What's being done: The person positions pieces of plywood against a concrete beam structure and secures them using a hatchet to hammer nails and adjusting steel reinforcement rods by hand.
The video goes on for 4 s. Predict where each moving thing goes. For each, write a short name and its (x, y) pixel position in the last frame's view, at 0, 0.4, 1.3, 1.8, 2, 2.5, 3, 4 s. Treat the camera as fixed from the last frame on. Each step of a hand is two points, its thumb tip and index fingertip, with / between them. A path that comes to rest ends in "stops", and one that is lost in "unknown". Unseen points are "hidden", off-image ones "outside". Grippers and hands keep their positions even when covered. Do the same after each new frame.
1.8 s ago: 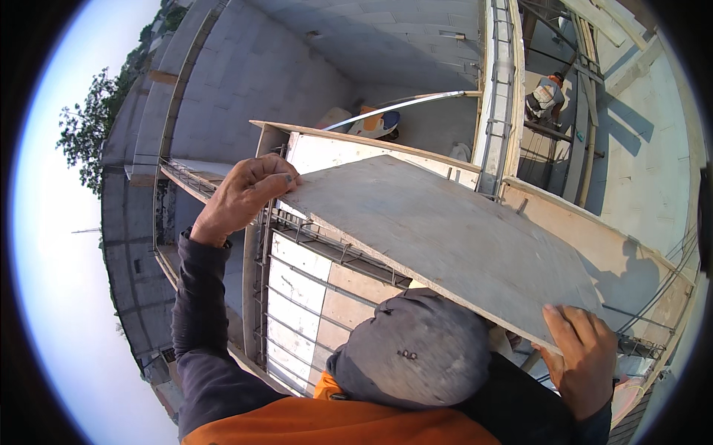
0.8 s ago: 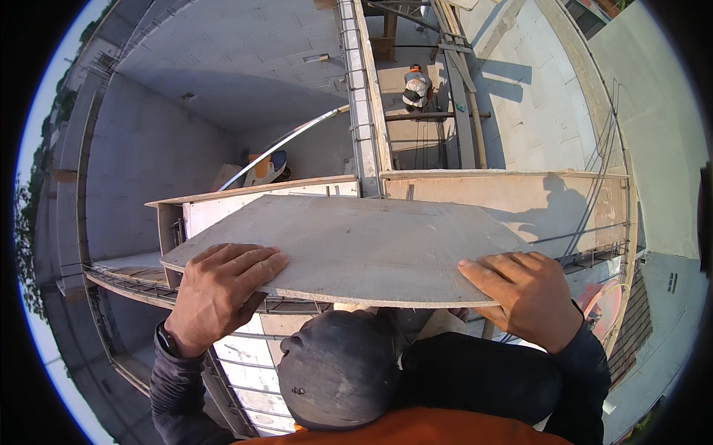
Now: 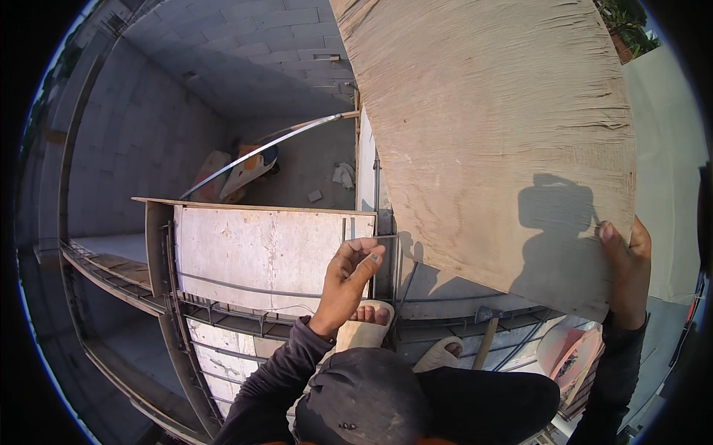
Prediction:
plywood sheet: (496, 145) (360, 135) (276, 164) (329, 184) (342, 196) hidden hidden hidden
long steel rebar rod: (584, 249) (584, 249) (584, 249) (584, 249) (584, 249) (584, 249) (584, 249) (547, 315)
left hand: (372, 255)/(374, 242) (284, 213)/(322, 191) (268, 160)/(269, 164) (271, 187)/(253, 172) (294, 238)/(271, 215) (342, 279)/(342, 248) (376, 273)/(389, 248) (371, 276)/(385, 260)
right hand: (604, 219)/(594, 206) (432, 108)/(416, 116) (489, 285)/(489, 273) (494, 295)/(497, 283) (492, 300)/(495, 288) (508, 292)/(511, 283) (514, 314)/(514, 309) (530, 365)/(514, 374)

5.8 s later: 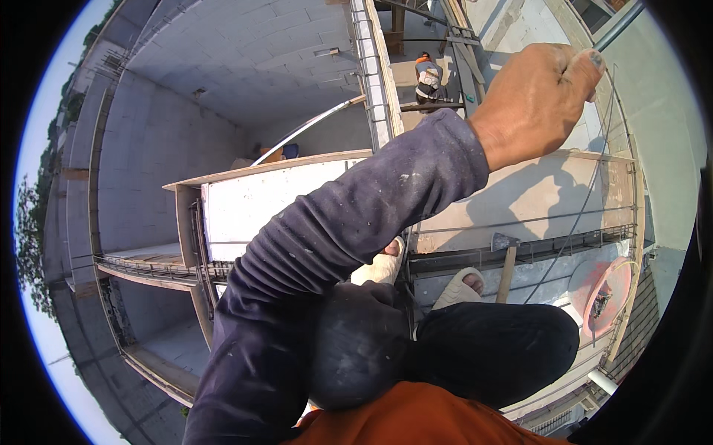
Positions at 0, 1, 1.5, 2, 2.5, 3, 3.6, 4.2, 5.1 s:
long steel rebar rod: (602, 46) (475, 158) (472, 168) (395, 172) (392, 171) (446, 168) (462, 160) (461, 158) (471, 157)
long steel rebar rod: (579, 217) (579, 217) (579, 217) (579, 217) (579, 217) (579, 217) (576, 237) (573, 233) (574, 242)
left hand: (605, 91)/(581, 105) (268, 179)/(265, 179) (265, 183)/(259, 183) (289, 183)/(281, 177) (297, 183)/(292, 180) (290, 184)/(288, 177) (325, 178)/(323, 171) (321, 174)/(318, 172) (323, 176)/(301, 178)

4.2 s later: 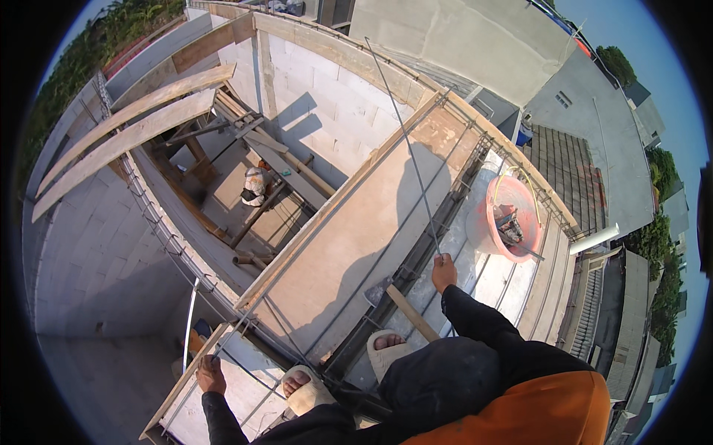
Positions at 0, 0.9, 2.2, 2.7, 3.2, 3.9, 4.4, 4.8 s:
long steel rebar rod: (287, 258) (283, 263) (288, 288) (285, 293) (260, 314) (274, 284) (289, 271) (288, 261)
long steel rebar rod: (428, 209) (431, 221) (434, 236) (435, 230) (437, 206) (453, 218) (430, 236) (433, 234)
left hand: (215, 362)/(212, 362) (208, 374)/(200, 385) (220, 386)/(214, 402) (224, 383)/(220, 397) (229, 365)/(224, 374) (215, 355)/(210, 369) (224, 356)/(216, 363) (227, 335)/(218, 346)
right hand: (429, 259)/(429, 254) (441, 271)/(437, 269) (439, 281)/(433, 282) (436, 280)/(434, 279) (437, 281)/(441, 278) (456, 272)/(454, 289) (438, 278)/(435, 297) (439, 277)/(436, 295)

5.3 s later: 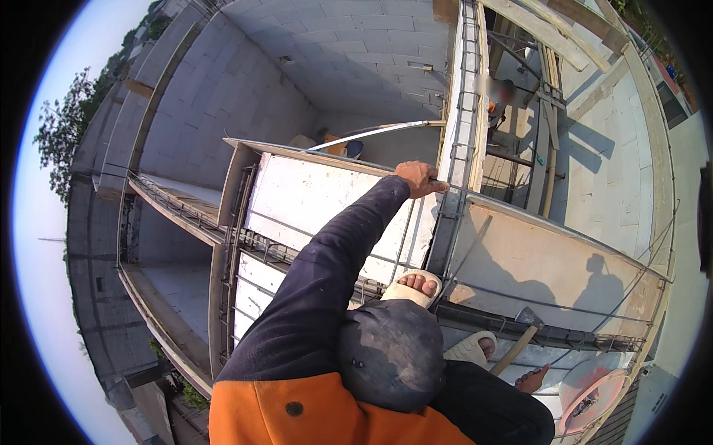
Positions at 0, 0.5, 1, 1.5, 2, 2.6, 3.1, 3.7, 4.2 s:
long steel rebar rod: (474, 196) (479, 191) (490, 199) (501, 203) (519, 215) (515, 227) (514, 211) (555, 221) (544, 224)
long steel rebar rod: (596, 328) (599, 329) (591, 333) (590, 344) (580, 335) (579, 337) (613, 350) hidden (649, 385)
left hand: (448, 187)/(431, 178) (449, 185)/(432, 179) (443, 187)/(423, 181) (439, 181)/(419, 177) (425, 193)/(402, 186) (412, 201)/(388, 197) (393, 191)/(363, 190) (400, 185)/(368, 185) (385, 192)/(352, 193)
right hand: (551, 364)/(536, 372) (555, 364)/(540, 372) (551, 364)/(536, 373) (549, 364)/(533, 373) (546, 359)/(528, 365) (547, 360)/(531, 366) (582, 372)/(568, 376) (624, 423)/(612, 427) (614, 423)/(605, 425)

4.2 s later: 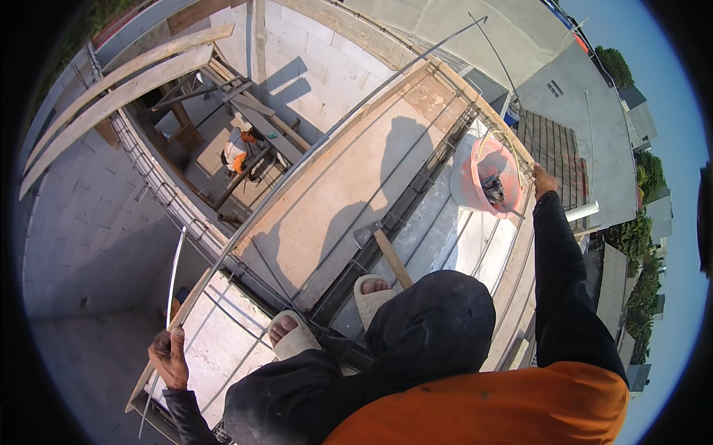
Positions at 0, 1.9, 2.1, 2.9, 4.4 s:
long steel rebar rod: (273, 195) (286, 245) stops
long steel rebar rod: (521, 117) hidden (381, 182) (270, 252) (314, 227)
left hand: (177, 325)/(172, 348) (276, 293)/(254, 275) (251, 322)/(239, 322) (210, 341)/(202, 346) (221, 360)/(214, 361)

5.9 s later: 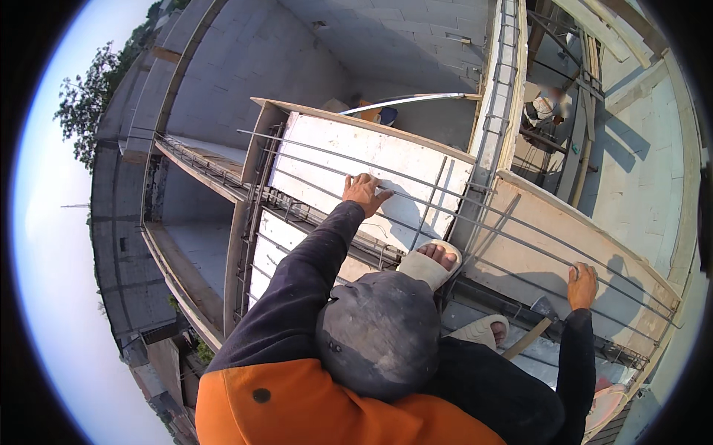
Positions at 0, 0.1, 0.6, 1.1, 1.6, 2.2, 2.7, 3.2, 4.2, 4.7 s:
long steel rebar rod: (481, 226) (483, 226) (482, 224) (484, 224) (493, 225) (537, 248) (536, 247) (536, 247) (536, 243) (497, 230)
left hand: (392, 193)/(380, 182) (397, 193)/(385, 182) (397, 191)/(387, 180) (399, 191)/(388, 180) (398, 187)/(389, 175) (387, 186)/(385, 181) (388, 185)/(385, 180) (385, 184)/(382, 180) (373, 175)/(374, 169) (383, 184)/(383, 177)
right hand: (574, 273)/(578, 268) (577, 272)/(581, 268) (577, 271)/(581, 267) (578, 272)/(583, 267) (574, 275)/(580, 270) (565, 268)/(570, 266) (566, 267)/(571, 265) (564, 268)/(572, 260) (556, 265)/(571, 256) (559, 275)/(580, 265)

